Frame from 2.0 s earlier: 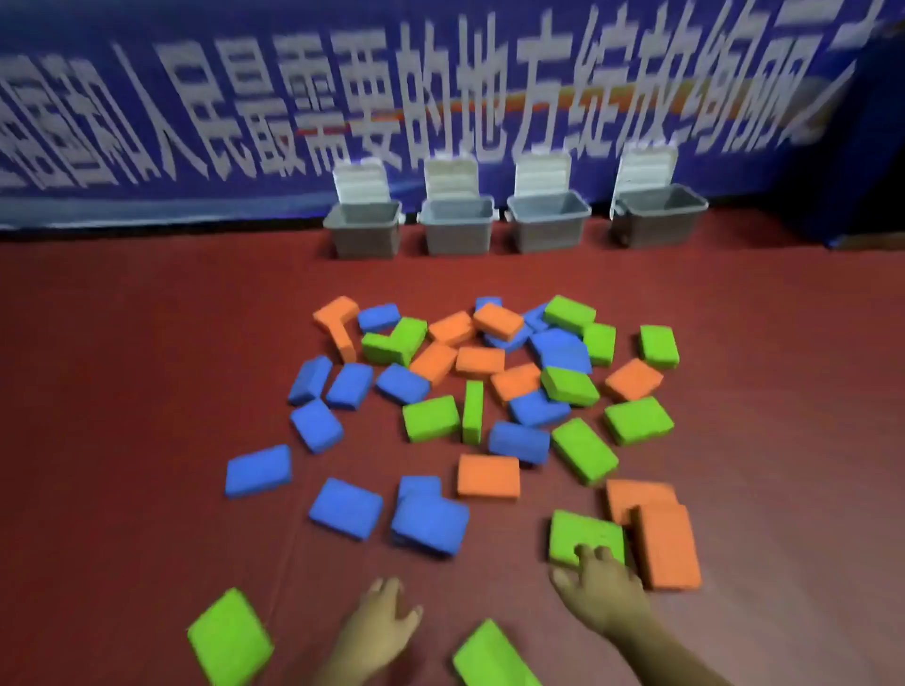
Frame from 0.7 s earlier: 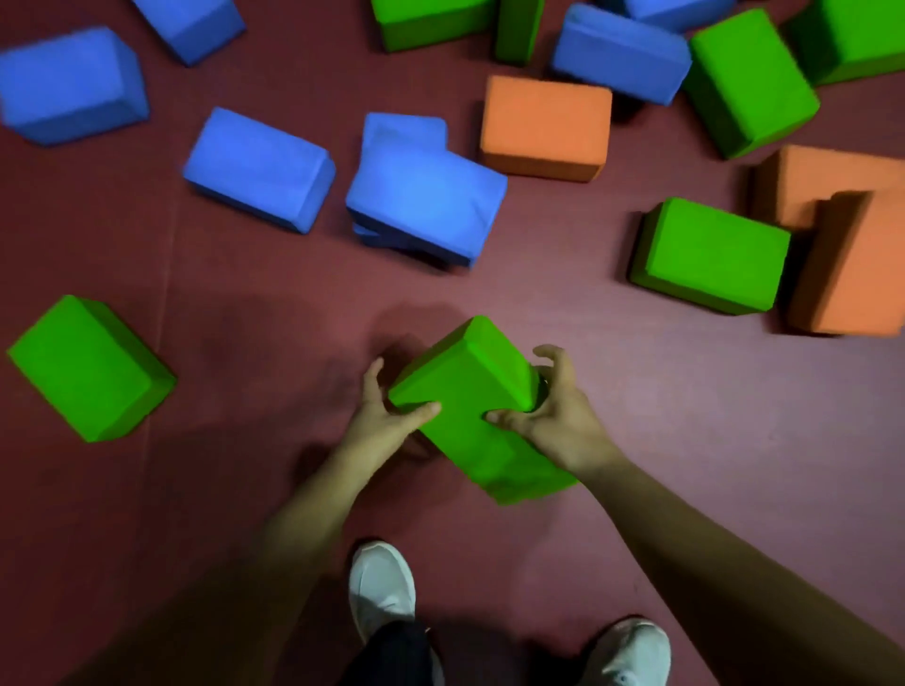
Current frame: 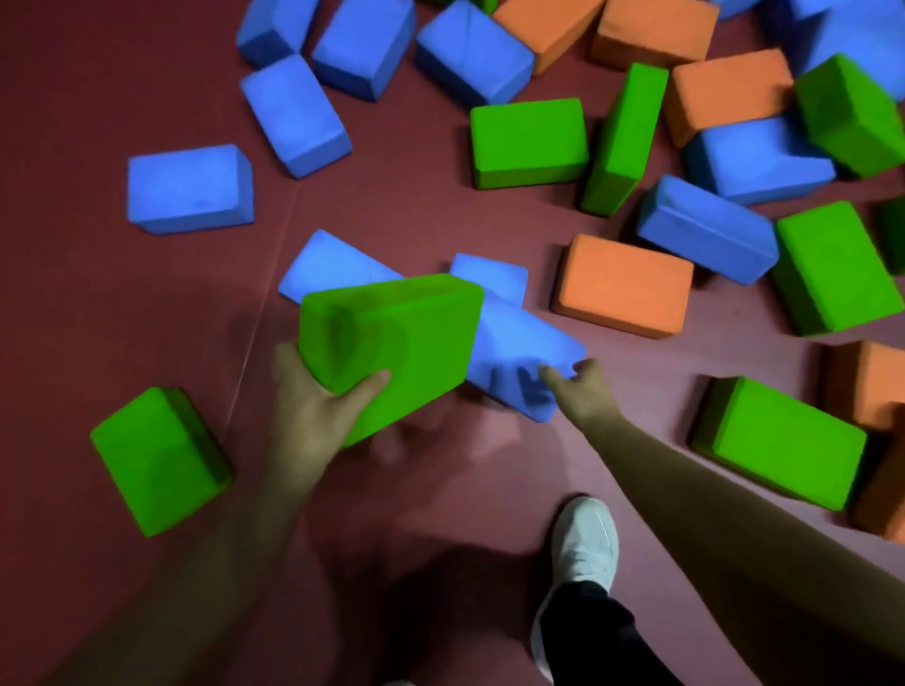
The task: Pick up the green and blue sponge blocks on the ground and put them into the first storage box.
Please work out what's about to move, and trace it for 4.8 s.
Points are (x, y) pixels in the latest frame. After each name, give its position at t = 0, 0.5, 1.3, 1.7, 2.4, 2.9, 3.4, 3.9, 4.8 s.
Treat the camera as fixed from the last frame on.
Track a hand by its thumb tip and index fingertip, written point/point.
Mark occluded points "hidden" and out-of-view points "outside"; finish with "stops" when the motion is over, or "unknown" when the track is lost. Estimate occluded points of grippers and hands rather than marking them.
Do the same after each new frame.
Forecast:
green sponge block: (393, 351) (394, 300) hidden hidden hidden hidden hidden outside outside
blue sponge block: (520, 355) (523, 330) hidden hidden hidden hidden hidden outside outside
left hand: (390, 376)/(321, 351) (402, 306)/(327, 301) unknown
right hand: (541, 366)/(564, 377) (536, 331)/(582, 342) unknown

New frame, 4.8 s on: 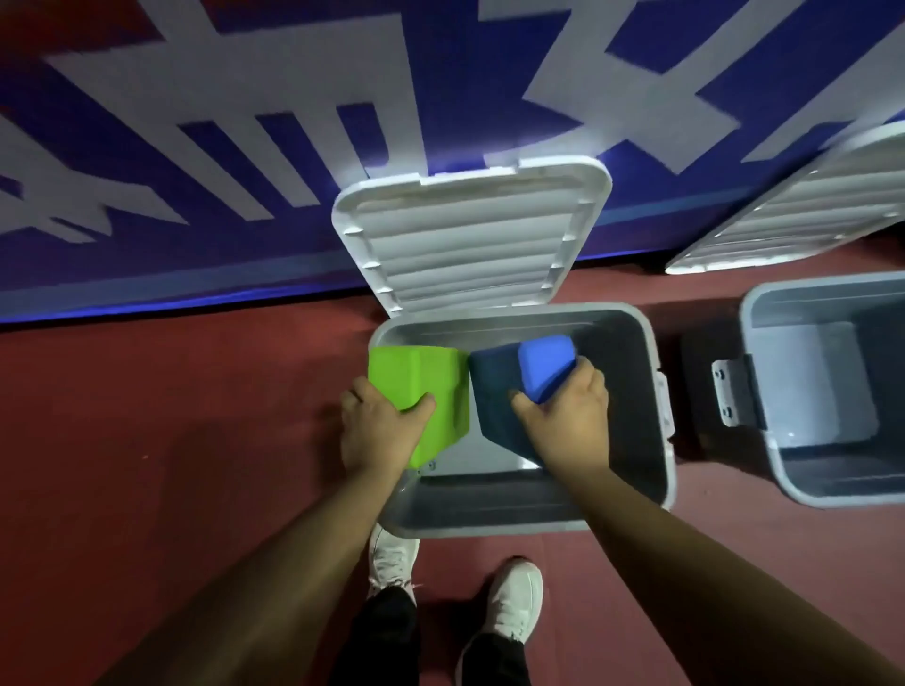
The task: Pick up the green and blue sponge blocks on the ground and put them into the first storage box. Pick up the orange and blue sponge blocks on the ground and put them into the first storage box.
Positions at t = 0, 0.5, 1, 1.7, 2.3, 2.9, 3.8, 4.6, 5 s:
green sponge block: (420, 399) (433, 379) (424, 374) stops
blue sponge block: (520, 392) (478, 381) (479, 369) stops
left hand: (430, 395)/(372, 392) (442, 379)/(402, 360) (428, 268)/(400, 248) unknown
right hand: (516, 396)/(571, 367) (478, 373)/(518, 358) (608, 304)/(646, 287) unknown

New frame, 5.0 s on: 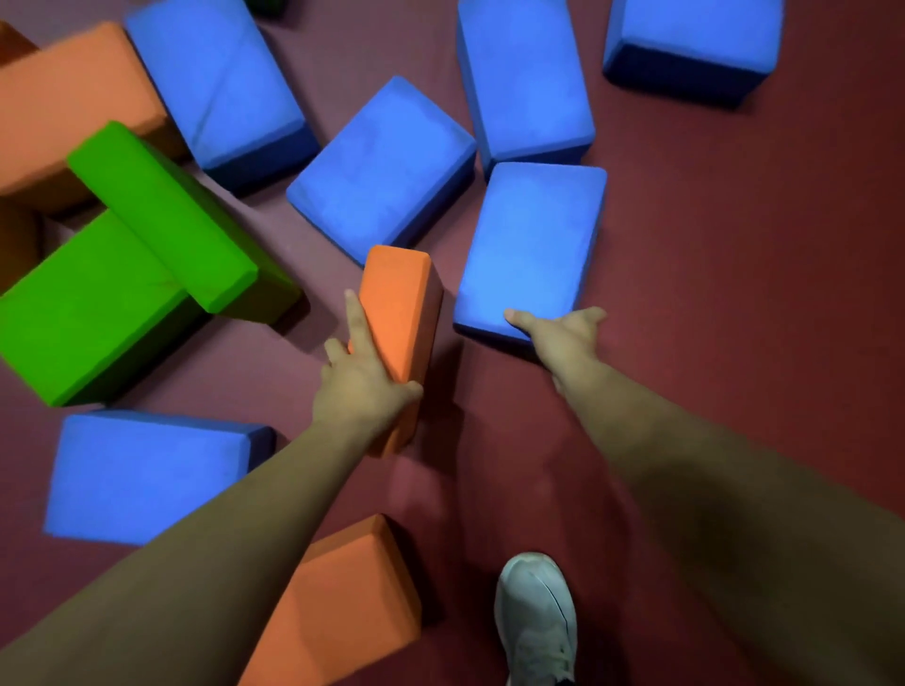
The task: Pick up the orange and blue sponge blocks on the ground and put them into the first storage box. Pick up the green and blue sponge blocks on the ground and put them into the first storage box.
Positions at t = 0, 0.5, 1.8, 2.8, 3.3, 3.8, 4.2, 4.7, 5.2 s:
orange sponge block: (397, 332) hidden hidden hidden outside outside outside outside outside
blue sponge block: (530, 252) (566, 139) hidden hidden outside outside outside outside outside

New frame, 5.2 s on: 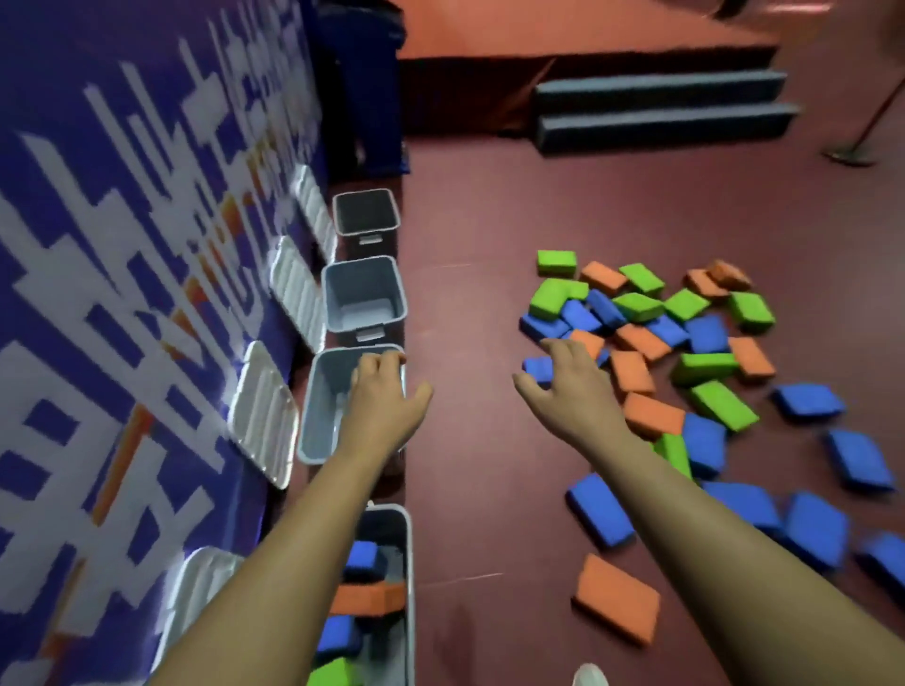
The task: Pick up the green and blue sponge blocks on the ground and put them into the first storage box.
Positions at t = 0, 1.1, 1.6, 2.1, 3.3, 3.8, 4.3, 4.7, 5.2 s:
green sponge block: (673, 455) (673, 455) (673, 455) (676, 461) (791, 309) (769, 225) (665, 341) (518, 589) outside
blue sponge block: (742, 506) (742, 506) (742, 506) (742, 506) (854, 344) (857, 259) (738, 307) (580, 444) (397, 599)
left hand: (422, 381)/(402, 360) (742, 385)/(732, 381) (714, 457)/(689, 450) (693, 487)/(663, 462) (801, 313)/(773, 303) (781, 241)/(747, 224) (681, 358)/(633, 358) (545, 608)/(494, 651) outside
right hand: (519, 375)/(544, 345) (810, 412)/(827, 418) (749, 476)/(762, 486) (733, 507)/(743, 524) (856, 348)/(896, 367) (871, 271)/outside (774, 319)/(784, 295) (630, 460)/(615, 420) (440, 622)/(435, 542)

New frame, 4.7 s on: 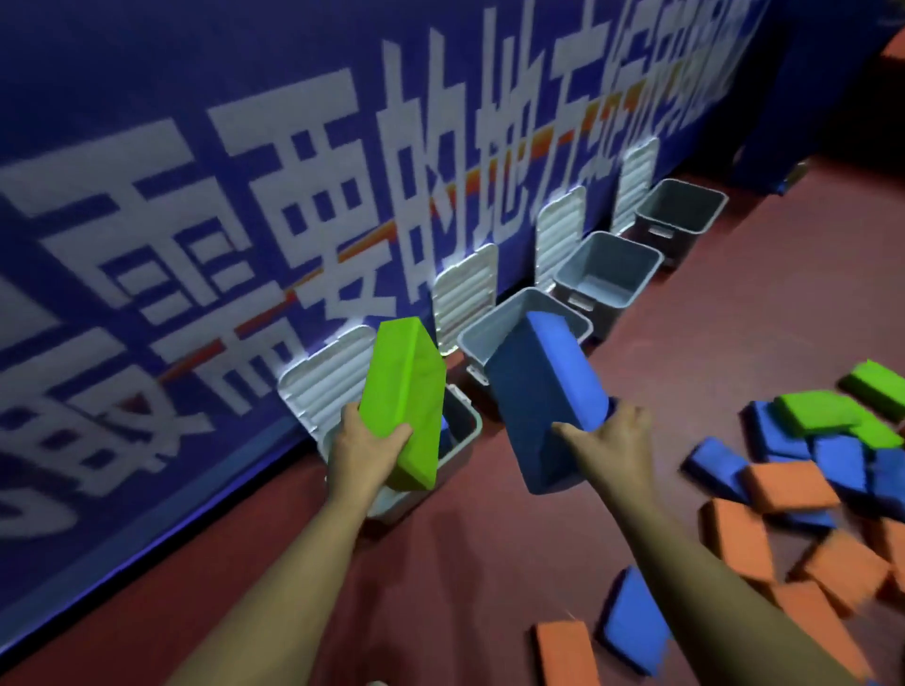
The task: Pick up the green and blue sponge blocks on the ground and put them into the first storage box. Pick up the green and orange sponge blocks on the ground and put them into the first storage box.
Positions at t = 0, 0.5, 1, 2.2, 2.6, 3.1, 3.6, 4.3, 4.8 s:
green sponge block: (404, 400) (255, 421) (320, 432) (385, 494) (368, 456) (379, 457) (391, 471) stops
blue sponge block: (547, 400) (385, 372) (392, 376) (391, 433) (413, 427) stops
left hand: (408, 427)/(370, 415) (240, 433)/(212, 427) (319, 418)/(291, 418) (357, 457)/(359, 467) (345, 455)/(339, 455) (350, 426)/(344, 428) (352, 266)/(349, 264) (642, 344)/(644, 334) (875, 571)/(868, 562)
right hand: (555, 428)/(593, 412) (368, 384)/(409, 358) (389, 365)/(408, 344) (399, 413)/(407, 422) (374, 443)/(382, 442) (380, 415)/(389, 413) (411, 262)/(430, 256) (741, 445)/(786, 466) outside

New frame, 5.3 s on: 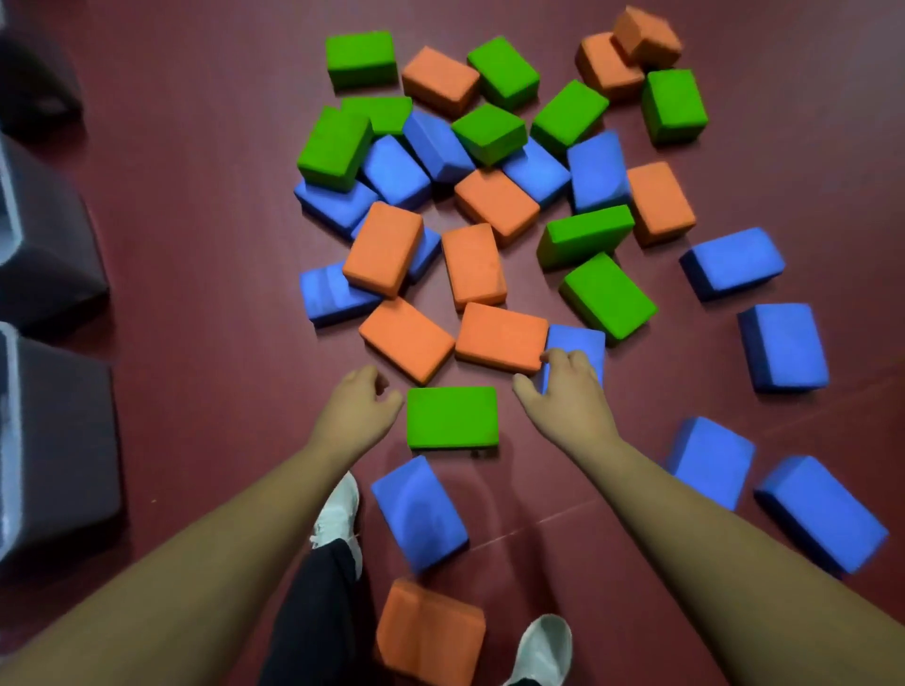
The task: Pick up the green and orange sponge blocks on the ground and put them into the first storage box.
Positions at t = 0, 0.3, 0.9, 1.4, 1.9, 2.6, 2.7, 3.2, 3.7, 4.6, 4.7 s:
green sponge block: (452, 417) (451, 417) (429, 410) (344, 383) (339, 359) (300, 213) (273, 170) outside hidden outside outside
orange sponge block: (407, 338) (407, 338) (407, 338) (405, 331) (427, 333) (450, 193) (462, 144) (49, 306) hidden outside outside
left hand: (392, 393)/(384, 394) (410, 384)/(403, 387) (398, 381)/(392, 388) (345, 347)/(335, 323) (331, 355)/(305, 319) (261, 190)/(166, 112) (203, 140)/(49, 28) unknown
right hand: (518, 378)/(546, 367) (481, 390)/(500, 388) (451, 395)/(477, 398) (398, 321)/(407, 335) (403, 343)/(439, 359) (419, 194)/(520, 137) (443, 140)/(587, 48) unknown

